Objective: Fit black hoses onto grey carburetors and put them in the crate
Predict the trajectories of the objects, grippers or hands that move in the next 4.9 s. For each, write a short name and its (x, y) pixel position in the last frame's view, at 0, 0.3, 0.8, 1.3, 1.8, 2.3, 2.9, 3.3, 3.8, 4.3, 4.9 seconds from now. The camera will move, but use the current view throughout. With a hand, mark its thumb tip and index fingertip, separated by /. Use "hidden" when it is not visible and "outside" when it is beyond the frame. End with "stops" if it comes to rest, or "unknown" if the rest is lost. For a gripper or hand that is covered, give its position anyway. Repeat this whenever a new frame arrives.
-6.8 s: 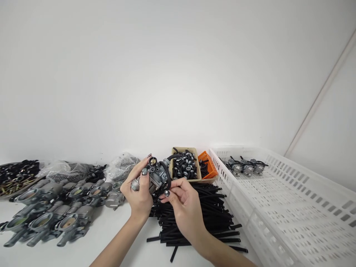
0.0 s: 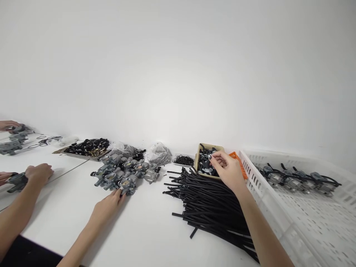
grey carburetor: (127, 185) (147, 217) (160, 220) (209, 175) (201, 169) (202, 171) (201, 172) (200, 168) (200, 169) (202, 170) (203, 171)
metal cap with curved black rubber boot: (212, 156) (216, 160) (216, 161) (230, 159) (219, 160) (221, 163) (216, 160) (216, 158) (215, 159) (216, 161) (216, 158)
left hand: (124, 194)/(122, 201) (144, 214)/(139, 223) (164, 232)/(164, 210) (221, 188)/(203, 163) (209, 176)/(197, 161) (212, 181)/(199, 164) (211, 182)/(201, 167) (211, 176)/(200, 163) (212, 178)/(201, 163) (212, 179)/(203, 162) (212, 181)/(204, 164)
right hand: (210, 158)/(211, 161) (216, 159)/(216, 163) (215, 162)/(216, 166) (225, 158)/(230, 159) (213, 164)/(209, 155) (213, 167)/(211, 162) (208, 167)/(211, 163) (215, 165)/(214, 164) (212, 168)/(211, 158) (215, 167)/(209, 158) (211, 168)/(208, 164)

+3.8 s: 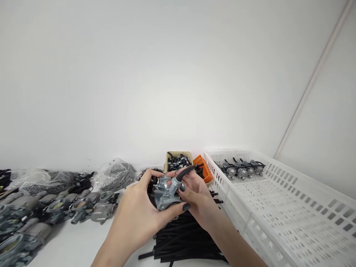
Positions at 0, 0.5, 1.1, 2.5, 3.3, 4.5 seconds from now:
grey carburetor: (165, 193) (167, 195) (169, 196) (167, 190) (131, 165) (144, 169)
metal cap with curved black rubber boot: (182, 175) (183, 178) (182, 173) (182, 172) (116, 148) (135, 144)
left hand: (180, 198)/(166, 181) (181, 200)/(169, 181) (181, 202)/(170, 182) (182, 197)/(170, 176) (110, 162)/(131, 157) (143, 162)/(136, 157)
right hand: (179, 188)/(177, 174) (182, 186)/(174, 175) (177, 190)/(174, 183) (185, 177)/(184, 159) (184, 181)/(179, 182) (189, 163)/(184, 170)

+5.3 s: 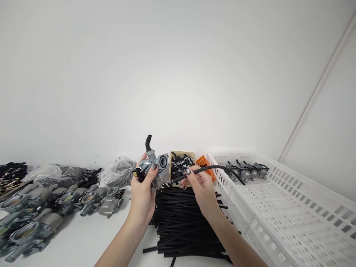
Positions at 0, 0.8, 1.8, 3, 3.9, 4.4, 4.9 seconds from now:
grey carburetor: (154, 168) (157, 171) (156, 172) (184, 205) (155, 170) (160, 173) (168, 177)
metal cap with curved black rubber boot: (149, 144) (151, 144) (155, 148) (205, 185) (163, 151) (168, 153) (177, 160)
black rubber hose: (210, 168) (218, 183) (224, 195) (196, 165) (159, 174) (163, 177) (167, 177)
left hand: (157, 162)/(147, 154) (158, 164)/(148, 157) (165, 167)/(149, 159) (186, 184)/(190, 181) (140, 162)/(147, 156) (144, 165)/(154, 160) (150, 167)/(159, 162)
right hand: (185, 170)/(184, 176) (177, 181)/(176, 185) (175, 181)/(179, 192) (188, 176)/(190, 178) (171, 187)/(163, 188) (180, 188)/(173, 194) (166, 193)/(177, 164)

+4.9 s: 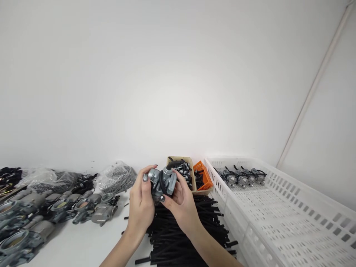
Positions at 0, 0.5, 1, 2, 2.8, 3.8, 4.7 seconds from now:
grey carburetor: (162, 183) (160, 185) (202, 125) (230, 185) (232, 190) hidden (227, 187)
metal cap with curved black rubber boot: (171, 165) (166, 159) (200, 105) hidden hidden hidden hidden
black rubber hose: (161, 182) (158, 178) (203, 125) hidden hidden hidden (235, 192)
metal cap with curved black rubber boot: hidden hidden hidden hidden hidden (187, 166) (209, 154)
left hand: (144, 173)/(154, 168) (142, 170)/(156, 166) (131, 163)/(144, 155) (138, 165)/(154, 169) (147, 168)/(160, 173) (143, 169)/(156, 174) (151, 187)/(152, 191)
right hand: (159, 200)/(171, 170) (156, 205)/(172, 166) (202, 131)/(206, 116) (225, 186)/(225, 183) (226, 187)/(226, 183) (185, 167)/(185, 163) (207, 154)/(205, 154)

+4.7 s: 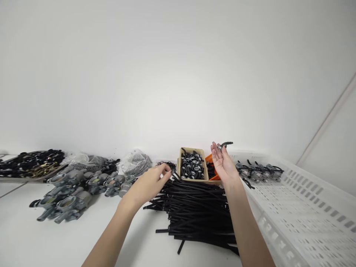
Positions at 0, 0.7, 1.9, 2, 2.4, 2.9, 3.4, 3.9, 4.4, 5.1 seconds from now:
grey carburetor: (127, 188) (137, 187) (171, 178) (173, 178) (180, 177) (173, 173) (182, 177) (182, 177) (175, 175) (179, 179)
metal cap with curved black rubber boot: (224, 145) (234, 144) (206, 164) (207, 164) (210, 164) (197, 151) (210, 162) (209, 164) (200, 155) (204, 159)
left hand: (169, 170)/(169, 174) (144, 188)/(141, 175) (150, 152)/(174, 144) (150, 152)/(175, 145) (162, 154)/(182, 146) (154, 154)/(171, 144) (162, 156)/(177, 147) (165, 156)/(180, 148) (160, 154)/(175, 148) (160, 157)/(174, 149)
right hand: (221, 145)/(219, 145) (229, 142)/(228, 143) (201, 167)/(192, 162) (201, 166)/(194, 161) (201, 161)/(199, 167) (198, 160)/(191, 161) (206, 159)/(193, 157) (199, 162)/(192, 154) (197, 163)/(193, 157) (198, 165)/(192, 157)

